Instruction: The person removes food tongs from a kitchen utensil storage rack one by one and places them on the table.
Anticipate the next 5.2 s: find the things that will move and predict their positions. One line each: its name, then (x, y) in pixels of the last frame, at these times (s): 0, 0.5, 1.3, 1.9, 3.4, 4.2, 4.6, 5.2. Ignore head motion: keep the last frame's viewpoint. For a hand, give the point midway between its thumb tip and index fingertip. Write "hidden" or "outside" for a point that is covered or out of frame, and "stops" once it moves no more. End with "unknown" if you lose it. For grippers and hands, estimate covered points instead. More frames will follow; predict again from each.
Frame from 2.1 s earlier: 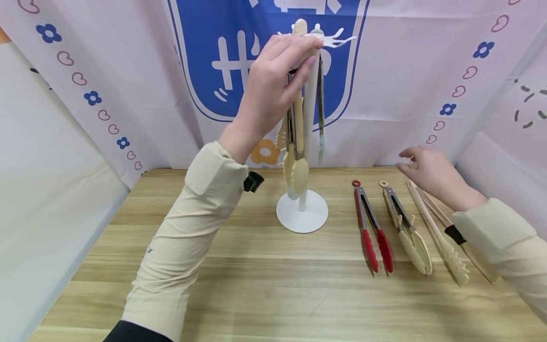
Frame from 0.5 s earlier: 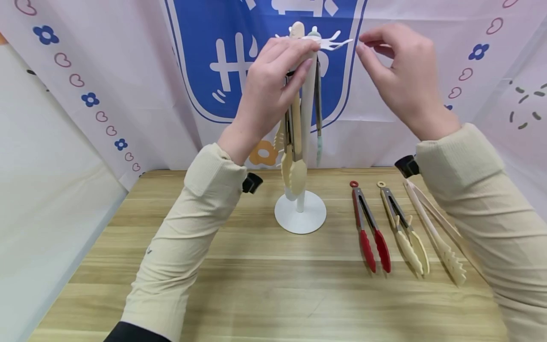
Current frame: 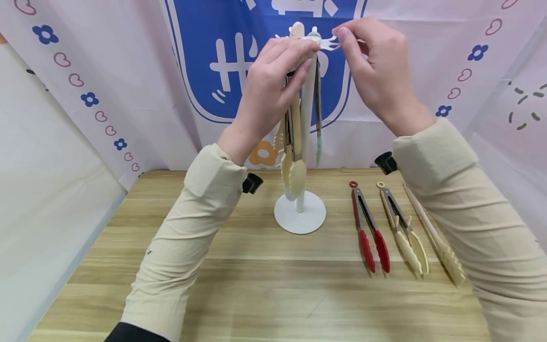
small steel tongs with cream-yellow tips: (295, 124) (295, 124) (295, 124) (296, 123) (293, 122) (271, 124) (262, 130) (252, 153)
right hand: (331, 33) (324, 40) stops

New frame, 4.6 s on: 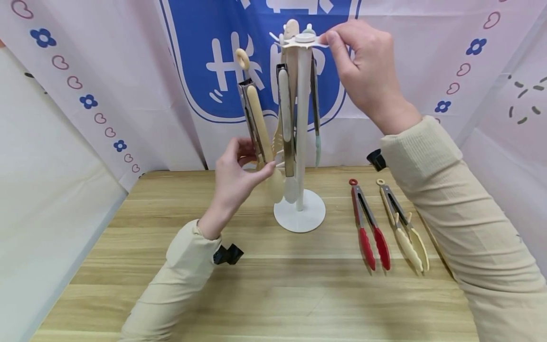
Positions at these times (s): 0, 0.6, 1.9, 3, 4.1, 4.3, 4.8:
small steel tongs with cream-yellow tips: (258, 128) (249, 151) (247, 202) (247, 220) (247, 227) stops
left hand: (258, 155) (244, 167) (241, 205) (243, 223) (243, 227) (244, 222) (260, 181)

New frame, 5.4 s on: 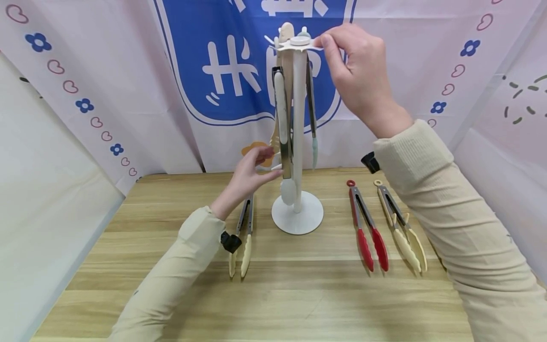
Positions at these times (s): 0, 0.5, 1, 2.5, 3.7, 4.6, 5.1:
long steel tongs with white tips: (283, 128) (284, 128) (285, 127) (282, 129) (270, 123) (237, 126) (219, 128)
left hand: (270, 160) (278, 157) (280, 154) (278, 156) (269, 150) (241, 151) (224, 152)

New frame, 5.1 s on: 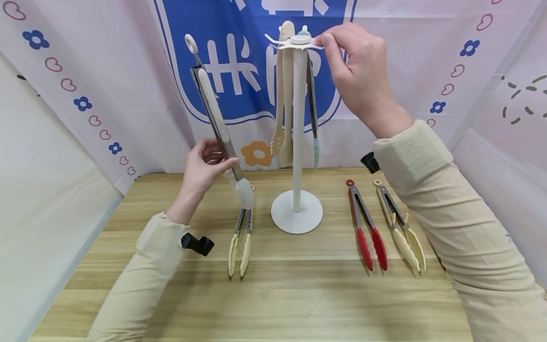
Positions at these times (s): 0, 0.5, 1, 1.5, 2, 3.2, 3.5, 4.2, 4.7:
long steel tongs with white tips: (219, 127) (208, 135) (202, 149) (201, 166) (200, 184) (207, 214) (209, 221) (213, 232) (215, 236)
left hand: (223, 151) (211, 157) (201, 165) (196, 175) (194, 186) (200, 214) (203, 219) (209, 228) (212, 230)

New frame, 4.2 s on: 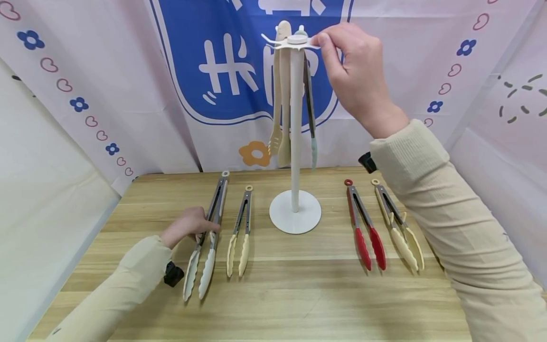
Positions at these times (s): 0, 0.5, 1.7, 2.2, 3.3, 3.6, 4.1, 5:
long steel tongs with white tips: (209, 233) (212, 237) (218, 246) stops
left hand: (207, 229) (210, 231) (226, 206) (249, 173) (273, 127) (275, 119) (276, 109) (276, 103)

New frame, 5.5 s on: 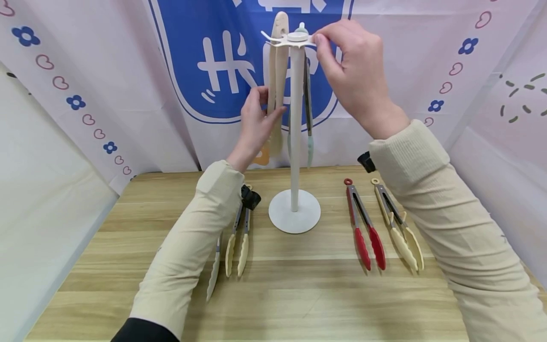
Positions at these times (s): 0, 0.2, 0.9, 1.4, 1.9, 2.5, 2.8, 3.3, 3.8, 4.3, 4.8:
beige all-plastic serving tongs: (276, 86) (275, 85) (271, 80) (268, 76) (258, 95) (250, 108) (246, 113) (231, 128) (212, 140) (197, 155) (187, 172)
left hand: (271, 98) (270, 97) (265, 90) (262, 87) (252, 102) (245, 115) (242, 122) (229, 134) (209, 145) (192, 156) (182, 167)

